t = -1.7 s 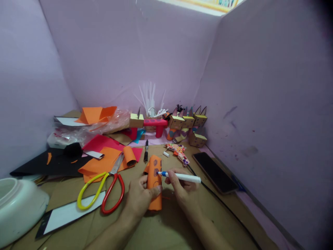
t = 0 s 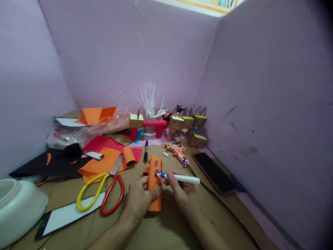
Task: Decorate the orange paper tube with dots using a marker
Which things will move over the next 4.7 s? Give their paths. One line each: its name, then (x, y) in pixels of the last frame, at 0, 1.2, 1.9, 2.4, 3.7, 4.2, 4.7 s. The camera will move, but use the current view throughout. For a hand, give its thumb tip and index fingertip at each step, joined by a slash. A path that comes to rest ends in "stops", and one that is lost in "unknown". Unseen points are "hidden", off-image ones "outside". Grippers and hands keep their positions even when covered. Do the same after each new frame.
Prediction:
orange paper tube with dots: (155, 184) (155, 184) (154, 183) (154, 184) (158, 187) (159, 189) (159, 189)
white marker with blue tip: (179, 178) (183, 176) (180, 177) (180, 177) (176, 170) (190, 176) (189, 176)
left hand: (164, 189)/(161, 181) (164, 188)/(161, 182) (164, 188)/(161, 181) (164, 188)/(161, 181) (168, 192)/(164, 185) (167, 193)/(165, 190) (169, 194)/(166, 190)
right hand: (168, 172)/(165, 179) (171, 171)/(167, 178) (170, 171)/(167, 180) (169, 172)/(167, 180) (170, 169)/(169, 161) (176, 167)/(174, 171) (176, 167)/(174, 173)

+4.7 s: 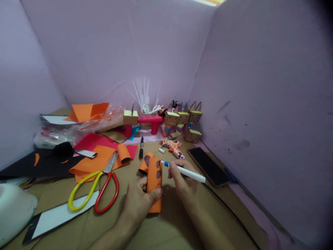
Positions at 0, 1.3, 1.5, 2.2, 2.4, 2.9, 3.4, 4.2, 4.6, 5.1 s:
white marker with blue tip: (184, 171) (181, 174) (186, 168) (179, 176) (178, 176) (177, 177) (178, 178) (178, 177) (180, 175) (181, 174)
right hand: (170, 163)/(169, 168) (167, 166)/(167, 171) (175, 162)/(172, 165) (167, 169)/(165, 168) (166, 168)/(164, 168) (165, 169)/(163, 169) (166, 169)/(163, 170) (167, 168)/(164, 168) stops

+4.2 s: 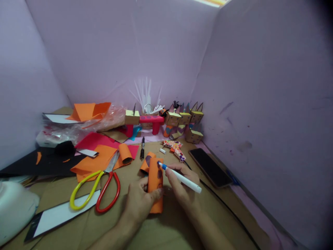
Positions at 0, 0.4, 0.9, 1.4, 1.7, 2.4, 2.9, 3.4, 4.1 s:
orange paper tube with dots: (156, 185) (155, 185) (155, 185) (155, 185) (154, 184) (155, 184) (152, 180) (162, 179) (149, 172)
white marker with blue tip: (180, 178) (182, 176) (183, 174) (181, 176) (180, 177) (180, 177) (186, 172) (182, 166) (185, 169)
left hand: (168, 190)/(163, 187) (165, 189)/(162, 185) (164, 190)/(159, 185) (164, 190)/(159, 185) (163, 189)/(159, 184) (163, 190)/(160, 184) (161, 183)/(156, 180) (172, 197)/(165, 184) (159, 183)/(153, 177)
right hand: (169, 169)/(165, 169) (171, 167)/(169, 168) (170, 167)/(168, 168) (169, 169)/(167, 170) (168, 170)/(166, 172) (168, 170)/(166, 172) (174, 161)/(171, 158) (167, 166)/(171, 157) (175, 159)/(171, 155)

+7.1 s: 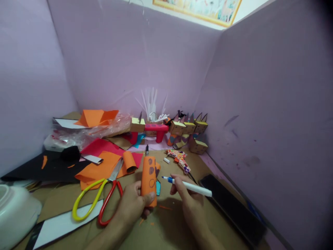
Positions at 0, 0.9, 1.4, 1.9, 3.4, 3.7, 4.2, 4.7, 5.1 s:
white marker with blue tip: (187, 185) (177, 191) (174, 190) (175, 190) (176, 188) (180, 186) (182, 181) (172, 175) (171, 179)
right hand: (176, 177)/(171, 177) (164, 183)/(163, 191) (162, 183)/(161, 189) (162, 183)/(162, 190) (163, 182)/(161, 189) (167, 178)/(165, 186) (171, 171)/(170, 179) (160, 174)/(162, 166) (159, 189)/(161, 172)

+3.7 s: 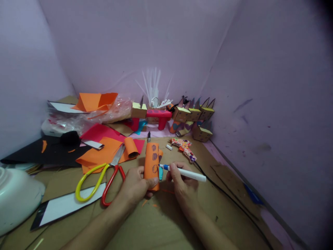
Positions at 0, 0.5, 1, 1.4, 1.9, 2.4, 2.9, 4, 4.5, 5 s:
white marker with blue tip: (183, 172) (186, 167) (175, 161) (174, 165) (182, 164) (187, 171) (183, 173) stops
right hand: (170, 164)/(168, 172) (175, 157)/(172, 165) (163, 160)/(164, 152) (161, 174)/(164, 158) (173, 160)/(171, 154) (173, 168)/(171, 168) (169, 168)/(166, 169) (168, 168)/(165, 170) stops

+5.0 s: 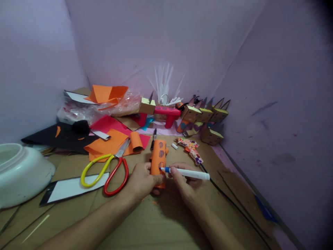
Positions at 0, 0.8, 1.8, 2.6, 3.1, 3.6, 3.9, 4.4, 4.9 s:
white marker with blue tip: (186, 173) (187, 170) (187, 171) (188, 170) (188, 170) (193, 168) (192, 168) (189, 172) (190, 170)
right hand: (171, 167)/(169, 170) (174, 165)/(170, 166) (174, 166)/(171, 168) (175, 164)/(172, 167) (174, 165)/(171, 167) (180, 162)/(176, 163) (179, 162)/(178, 160) (176, 166)/(173, 169) (176, 165)/(173, 165)

